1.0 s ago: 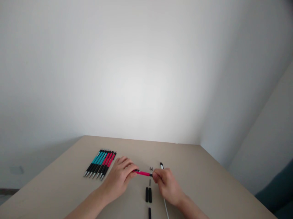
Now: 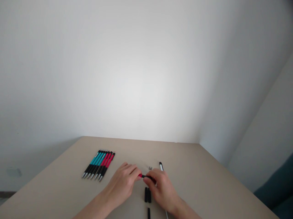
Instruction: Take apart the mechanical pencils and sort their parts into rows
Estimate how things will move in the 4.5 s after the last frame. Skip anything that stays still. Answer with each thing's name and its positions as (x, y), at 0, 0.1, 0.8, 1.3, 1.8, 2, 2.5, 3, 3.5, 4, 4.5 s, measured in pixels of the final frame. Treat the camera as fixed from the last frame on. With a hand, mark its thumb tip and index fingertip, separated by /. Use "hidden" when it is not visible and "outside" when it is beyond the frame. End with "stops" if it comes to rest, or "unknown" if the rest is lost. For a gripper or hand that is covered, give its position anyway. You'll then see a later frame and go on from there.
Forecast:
pink pencil barrel: (139, 175) (139, 175) (136, 178) (137, 177) (133, 176) (132, 177) (130, 177) (131, 178) (132, 179) (129, 179) (128, 178)
black inner tube: (147, 177) (147, 176) (145, 177) (147, 176) (147, 174) (148, 173) (150, 171) (145, 179) (154, 175) (159, 173) (160, 177)
small metal spring: hidden hidden hidden hidden hidden hidden hidden hidden (142, 176) (148, 173) (153, 181)
left hand: (138, 174)/(139, 180) (138, 174)/(139, 180) (138, 178)/(141, 182) (139, 178)/(142, 182) (138, 176)/(141, 179) (137, 174)/(138, 182) (138, 175)/(140, 176) (139, 179)/(137, 189) (138, 177)/(135, 186) (137, 176)/(132, 186) (136, 174)/(130, 184)
right hand: (146, 177)/(146, 185) (145, 177)/(146, 185) (147, 177)/(146, 182) (149, 179)/(145, 178) (147, 175)/(145, 175) (149, 174)/(147, 175) (150, 170)/(149, 172) (150, 179)/(142, 180) (149, 177)/(146, 176) (150, 172)/(149, 176) (156, 179)/(156, 181)

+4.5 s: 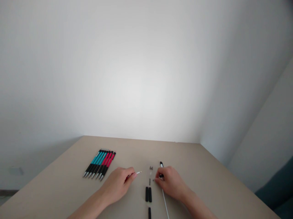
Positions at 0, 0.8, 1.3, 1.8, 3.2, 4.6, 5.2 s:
black inner tube: (161, 176) (160, 179) (160, 179) hidden (147, 176) (142, 177) (141, 182)
thin white lead tube: (138, 173) (138, 174) (138, 174) (138, 174) (135, 175) (139, 185) (138, 190)
left hand: (136, 173)/(131, 184) (137, 174)/(131, 186) (137, 174)/(131, 186) (136, 174)/(131, 186) (140, 180)/(137, 182) (142, 186)/(130, 196) (142, 191)/(128, 199)
right hand: (157, 179)/(156, 180) (156, 180)/(156, 183) (156, 178)/(152, 177) (163, 167)/(166, 172) (148, 172)/(148, 175) (144, 184)/(142, 171) (143, 195)/(138, 175)

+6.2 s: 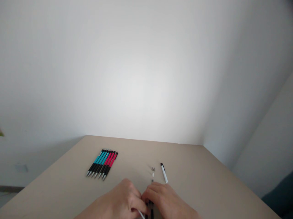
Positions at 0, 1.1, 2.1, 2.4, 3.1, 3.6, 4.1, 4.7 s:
thin white lead tube: (141, 214) (144, 216) (146, 215) (146, 215) (146, 215) (144, 199) (145, 196) (144, 194)
left hand: (141, 210)/outside (145, 218)/outside (147, 215)/(145, 218) (147, 215)/(146, 217) (147, 216)/outside (144, 198)/(144, 203) (145, 195)/(144, 199) (144, 193)/(144, 197)
right hand: (146, 217)/(145, 209) outside/(161, 215) (160, 217)/(159, 212) (160, 217)/(160, 211) (160, 212)/(160, 208) (159, 196)/(161, 197) (156, 189)/(159, 191) (162, 177)/(164, 181)

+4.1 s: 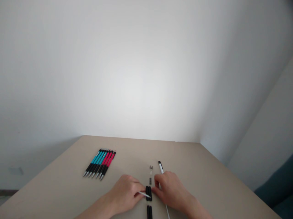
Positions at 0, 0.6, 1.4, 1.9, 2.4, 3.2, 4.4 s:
thin white lead tube: (144, 194) (143, 192) (141, 188) (142, 189) (148, 172) (163, 194) (169, 204)
left hand: (144, 193)/(143, 197) (142, 192)/(143, 195) (140, 187)/(140, 191) (143, 189)/(143, 194) (139, 174)/(137, 184) unknown
right hand: (154, 187)/(158, 189) (160, 175)/(162, 178) (166, 187)/(165, 190) (147, 190)/(150, 199) (158, 170)/(161, 180) (160, 186)/(161, 190) (172, 198)/(176, 202)

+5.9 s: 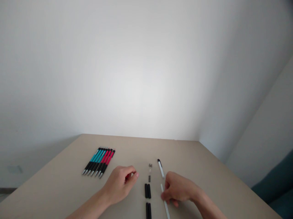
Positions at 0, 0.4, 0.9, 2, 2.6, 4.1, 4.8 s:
pink pencil barrel: hidden hidden hidden (123, 179) (136, 169) (143, 164) (136, 157)
left hand: (138, 173)/(133, 183) (138, 174)/(134, 184) (138, 174)/(133, 185) (130, 166)/(134, 169) (133, 161)/(134, 157) (142, 169)/(141, 171) (132, 161)/(133, 166)
right hand: (167, 198)/(170, 204) (168, 198)/(169, 206) (165, 168)/(167, 174) (160, 165)/(165, 176) (145, 179)/(144, 182) (140, 176)/(138, 181) (155, 167)/(153, 171)

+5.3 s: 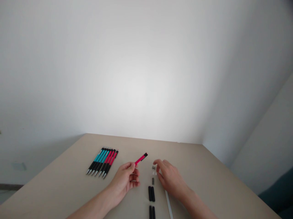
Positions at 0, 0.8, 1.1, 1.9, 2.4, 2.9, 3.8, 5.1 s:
pink pencil barrel: (141, 159) (146, 163) (151, 167) (169, 168) (170, 174) (168, 173) (167, 174) (166, 176)
left hand: (138, 162)/(138, 167) (142, 164)/(141, 173) (148, 175)/(145, 184) (146, 176)/(145, 182) (146, 176)/(146, 182) (146, 176)/(146, 181) (146, 177)/(146, 181) (127, 161)/(130, 163)
right hand: (161, 172)/(154, 166) (155, 168)/(153, 163) (152, 166)/(152, 171) (171, 162)/(172, 168) (171, 167)/(171, 172) (170, 167)/(170, 172) (169, 165)/(169, 172) (163, 162)/(168, 170)

